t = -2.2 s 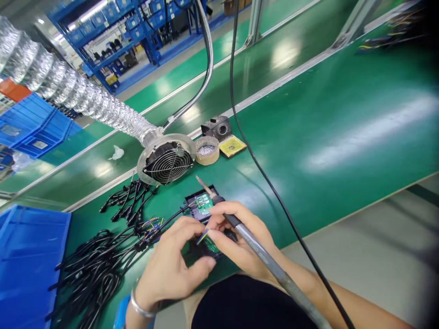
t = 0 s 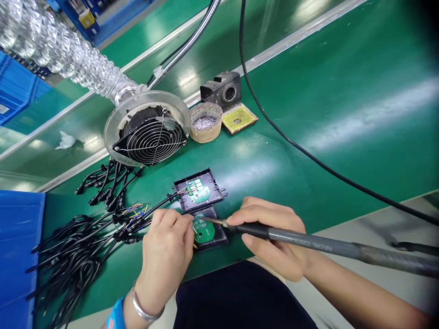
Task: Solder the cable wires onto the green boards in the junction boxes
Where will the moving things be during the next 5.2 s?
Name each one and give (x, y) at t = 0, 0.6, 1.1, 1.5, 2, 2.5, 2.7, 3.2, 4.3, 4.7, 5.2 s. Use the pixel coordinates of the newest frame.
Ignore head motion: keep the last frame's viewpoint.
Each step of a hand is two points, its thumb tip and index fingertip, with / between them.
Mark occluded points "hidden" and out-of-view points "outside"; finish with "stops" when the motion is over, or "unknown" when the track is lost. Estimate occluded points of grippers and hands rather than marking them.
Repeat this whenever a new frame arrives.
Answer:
soldering iron: (302, 240) (291, 239) (285, 262) (299, 262) (304, 263) (306, 258) (305, 258) (297, 258) (310, 268) (311, 269) (316, 265)
short black cable with connector: hidden hidden hidden hidden (136, 241) (139, 253) hidden hidden hidden hidden hidden
left hand: (188, 222)/(193, 221) (187, 222)/(192, 220) (187, 221)/(193, 223) (187, 223)/(193, 222) (187, 233)/(192, 237) (189, 229)/(199, 227) (191, 227)/(202, 221) (192, 229)/(200, 221) (194, 230)/(200, 224) (199, 236)/(205, 226) (201, 237)/(208, 237)
right hand: (247, 233)/(230, 227) (242, 232)/(223, 227) (243, 241)/(220, 238) (254, 247)/(236, 234) (259, 246)/(244, 232) (262, 243)/(247, 229) (264, 244)/(247, 233) (255, 248)/(237, 236) (265, 251)/(248, 238) (265, 248)/(250, 234) (268, 243)/(255, 232)

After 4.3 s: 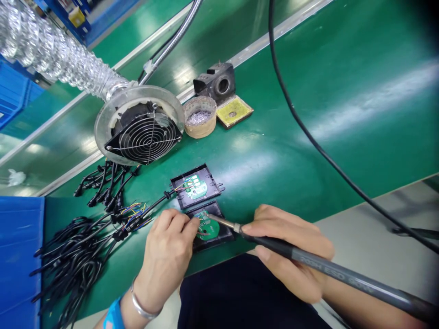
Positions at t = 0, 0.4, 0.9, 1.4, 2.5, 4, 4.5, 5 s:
soldering iron: (305, 259) (307, 260) (312, 256) (290, 256) (258, 247) (288, 274) (292, 271) (291, 274)
left hand: (192, 227)/(198, 220) (197, 232)/(202, 223) (199, 233)/(206, 233) (193, 234)/(197, 234) (187, 225)/(201, 223) (189, 222)/(201, 224) stops
right hand: (261, 245)/(244, 232) (261, 241)/(245, 228) (264, 236)/(249, 226) (245, 228)/(235, 216) (229, 217)/(220, 210) (248, 249)/(231, 247) (253, 248)/(236, 246) (252, 249)/(236, 252)

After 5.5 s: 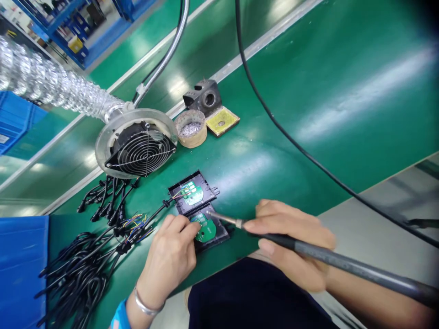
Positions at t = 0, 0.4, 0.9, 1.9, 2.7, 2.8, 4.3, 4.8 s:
soldering iron: (309, 250) (254, 149) (249, 222) (226, 209) (215, 191) (212, 188) (229, 232) (212, 237)
black junction box with green board: (208, 229) (208, 229) (210, 223) (214, 217) (212, 210) (211, 207) (210, 237) (200, 247)
black junction box with green board: (192, 193) (192, 193) (189, 192) (172, 198) (156, 212) hidden (183, 199) (172, 216)
short black cable with connector: hidden hidden (181, 257) (215, 249) (164, 203) (152, 200) (179, 290) (179, 290)
short black cable with connector: (152, 216) (152, 216) (168, 207) (182, 231) hidden hidden (150, 278) (150, 278)
left hand: (187, 232)/(200, 230) (189, 234)/(199, 225) (159, 237)/(167, 210) (204, 287)/(219, 276) (187, 231)/(190, 230) (170, 216)/(173, 215) (146, 275)/(92, 270) (207, 279)/(185, 230)
right hand: (265, 237)/(248, 230) (220, 142)/(210, 128) (225, 210)/(219, 199) (214, 196)/(201, 189) (198, 185)/(190, 178) (196, 180)/(191, 171) (215, 222)/(196, 214) (196, 224)/(182, 226)

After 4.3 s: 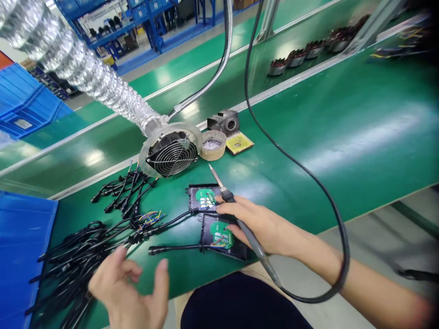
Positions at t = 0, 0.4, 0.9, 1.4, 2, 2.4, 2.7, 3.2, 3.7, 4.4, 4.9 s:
soldering iron: (246, 230) (230, 233) (229, 231) (229, 229) (239, 217) (235, 216) (239, 217) (230, 217) (234, 216) (235, 212) (234, 224)
black junction box with green board: (224, 238) (213, 246) stops
black junction box with green board: (204, 198) (191, 212) (192, 211) (193, 210) (197, 203) (197, 203) (197, 203) (197, 203) (197, 203) (197, 203) (205, 206)
long black cable with colored wires: (127, 241) (127, 241) (121, 240) (146, 231) (185, 217) (179, 222) (180, 215) (177, 240) (177, 227) (178, 222) (189, 211)
left hand: (166, 259)/(131, 238) (220, 276)/(202, 227) (127, 237)/(130, 233) unknown
right hand: (232, 222)/(217, 211) (214, 222)/(202, 221) unknown

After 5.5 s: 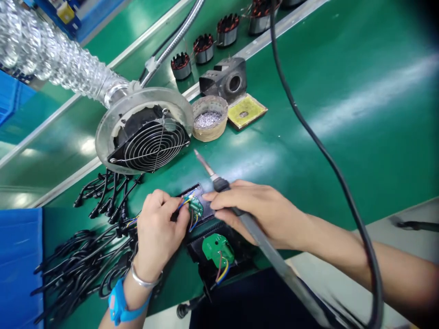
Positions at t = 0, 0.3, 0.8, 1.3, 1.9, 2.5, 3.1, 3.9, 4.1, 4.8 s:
soldering iron: (252, 228) (287, 223) (262, 213) (255, 209) (270, 216) (264, 216) (272, 211) (232, 214) (236, 214) (251, 220)
long black cable with colored wires: (175, 210) (179, 206) (181, 205) (182, 205) (183, 204) (183, 205) (184, 204) (183, 209) (180, 213) (177, 205)
left hand: (183, 202)/(183, 205) (185, 200)/(184, 206) (186, 202)/(185, 208) (185, 201)/(184, 209) (186, 201)/(185, 208) (186, 202)/(185, 208) (186, 202)/(185, 209) (185, 207)/(187, 208) (199, 210)/(197, 200) (182, 199)/(185, 202)
right hand: (223, 214)/(212, 211) (250, 212)/(222, 198) (225, 209)/(204, 206) (225, 206)/(202, 207) (234, 210)/(213, 213) (229, 210)/(208, 211) (240, 207)/(219, 205) (204, 194)/(198, 191) (202, 201)/(199, 195) (218, 198)/(202, 197)

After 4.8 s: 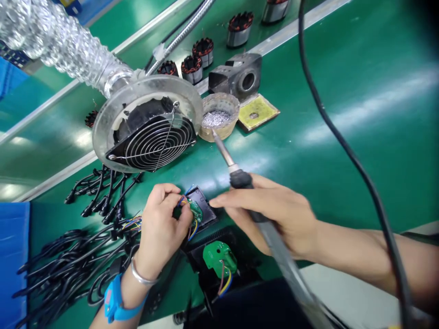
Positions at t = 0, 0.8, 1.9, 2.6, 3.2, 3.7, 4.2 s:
soldering iron: (271, 236) (270, 221) hidden (231, 228) (306, 242) (277, 233) (267, 230)

